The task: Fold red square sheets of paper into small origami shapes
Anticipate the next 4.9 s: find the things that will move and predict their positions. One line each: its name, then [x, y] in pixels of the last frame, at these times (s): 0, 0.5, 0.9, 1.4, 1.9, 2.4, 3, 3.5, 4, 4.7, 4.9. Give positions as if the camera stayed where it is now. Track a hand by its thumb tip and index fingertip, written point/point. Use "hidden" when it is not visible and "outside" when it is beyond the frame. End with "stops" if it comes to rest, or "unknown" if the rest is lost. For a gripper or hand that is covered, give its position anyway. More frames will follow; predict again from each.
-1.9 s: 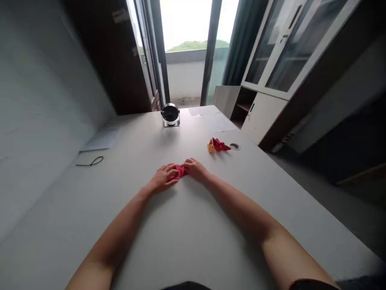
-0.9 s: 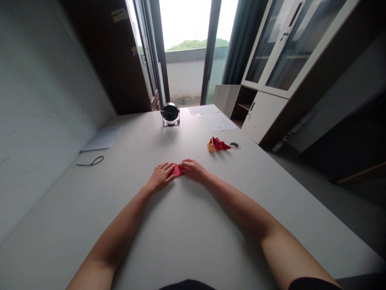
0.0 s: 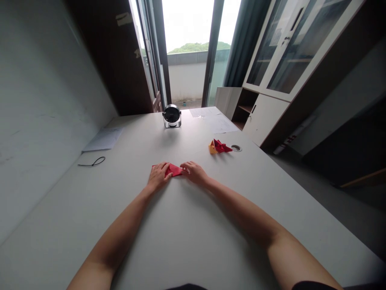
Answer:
red origami paper sheet: [173, 170] [175, 175] [173, 170] [174, 167] [178, 166] [178, 169] [183, 179] [183, 179] [184, 173] stops
left hand: [172, 173]/[172, 164] [176, 175]/[177, 165] [167, 167]/[165, 158] [165, 164]/[165, 158] [174, 170]/[173, 162] [173, 172]/[176, 170] [176, 175]/[176, 178] [178, 176]/[176, 181] [167, 165]/[168, 169] [173, 171]/[169, 176] [171, 169]/[165, 176]
right hand: [183, 171]/[181, 169] [178, 174]/[175, 165] [183, 170]/[179, 166] [185, 168]/[181, 165] [185, 166]/[183, 157] [184, 166]/[182, 162] [181, 170]/[181, 172] [183, 166]/[187, 172] [188, 160]/[190, 167] stops

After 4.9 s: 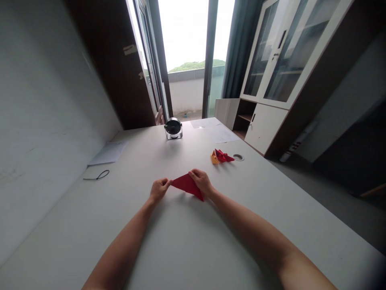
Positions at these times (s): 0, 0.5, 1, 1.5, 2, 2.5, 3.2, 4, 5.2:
red origami paper sheet: [188, 184] [187, 193] [183, 186] [181, 179] [182, 184] [183, 185] [183, 188] [183, 183] [176, 183]
left hand: [173, 181]/[167, 189] [181, 190]/[181, 191] [179, 187]/[181, 190] [175, 181]/[178, 181] [182, 187]/[181, 190] [178, 182]/[179, 189] [167, 176]/[167, 184] [178, 182]/[179, 177] [176, 180]/[175, 179]
right hand: [190, 172]/[191, 177] [184, 180]/[185, 185] [183, 185]/[183, 186] [185, 178]/[182, 177] [185, 178]/[184, 180] [188, 174]/[191, 182] [186, 176]/[193, 184] [191, 171]/[191, 178] [180, 185]/[177, 184]

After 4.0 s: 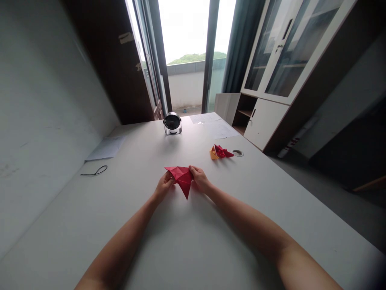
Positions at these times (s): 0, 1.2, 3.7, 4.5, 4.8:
left hand: [177, 177]/[178, 173] [175, 175]/[174, 174] [165, 171]/[164, 166] [169, 177]/[168, 169] [172, 178]/[172, 176]
right hand: [190, 166]/[190, 173] [179, 180]/[176, 179] [184, 180]/[182, 179] [184, 179]/[182, 179] [180, 182]/[181, 178]

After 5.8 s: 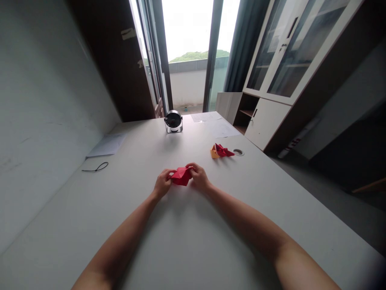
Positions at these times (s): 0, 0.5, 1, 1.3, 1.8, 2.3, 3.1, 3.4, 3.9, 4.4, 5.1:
red origami paper sheet: [181, 176] [178, 174] [176, 176] [176, 177] [178, 180] [181, 180] [184, 183] stops
left hand: [172, 179]/[177, 172] [168, 175]/[173, 172] [169, 174]/[173, 173] [170, 174]/[173, 173] [173, 175]/[176, 177] [175, 179]/[174, 182] [176, 184]/[184, 176] [177, 183]/[182, 175] [177, 183]/[181, 175] [176, 186]/[181, 178] [176, 187]/[181, 181]
right hand: [190, 171]/[186, 168] [189, 174]/[184, 174] [186, 180]/[180, 173] [185, 178]/[182, 175] [183, 177]/[183, 178] [185, 174]/[187, 177] [186, 174]/[189, 173] [184, 176]/[188, 171] [193, 168]/[194, 167] [188, 173]/[191, 171] [188, 173]/[189, 172]

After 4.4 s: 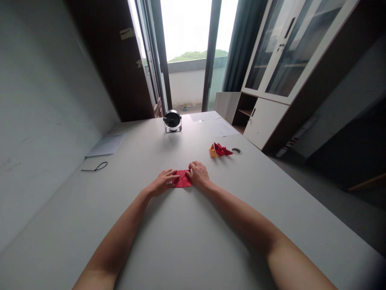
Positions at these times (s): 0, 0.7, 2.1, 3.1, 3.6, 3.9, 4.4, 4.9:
red origami paper sheet: [182, 179] [183, 180] [184, 185] [176, 167] [174, 168] [174, 169] [175, 168] [177, 171]
left hand: [175, 185]/[180, 177] [175, 186]/[180, 180] [179, 181]/[181, 182] [170, 170]/[172, 171] [171, 170]/[170, 166] [170, 171]/[171, 170] [172, 173]/[173, 168] [173, 174]/[172, 170]
right hand: [187, 171]/[190, 169] [187, 172]/[188, 171] [183, 171]/[185, 173] [181, 175]/[180, 174] [183, 174]/[181, 173] [184, 171]/[183, 172] [185, 170]/[182, 169] [184, 169]/[185, 170]

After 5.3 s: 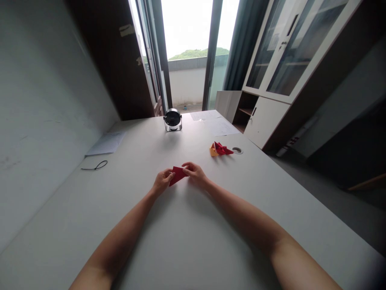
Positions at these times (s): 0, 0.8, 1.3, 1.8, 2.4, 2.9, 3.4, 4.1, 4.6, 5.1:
red origami paper sheet: [177, 175] [175, 180] [178, 178] [181, 176] [184, 179] [179, 173] [182, 174] [178, 177] [178, 183] [176, 179]
left hand: [176, 173]/[177, 172] [176, 173]/[176, 177] [174, 172]/[176, 176] [177, 174]/[177, 178] [179, 177]/[176, 184] [174, 172]/[175, 178] [175, 171]/[178, 179] [174, 171]/[176, 174] [178, 175]/[178, 178] [174, 172]/[174, 176]
right hand: [184, 170]/[182, 167] [180, 178]/[181, 181] [185, 167]/[187, 173] [180, 175]/[179, 176] [187, 165]/[189, 177] [184, 172]/[183, 176] [183, 173]/[183, 173] [185, 175]/[181, 174] [180, 176]/[178, 175] [182, 173]/[183, 176]

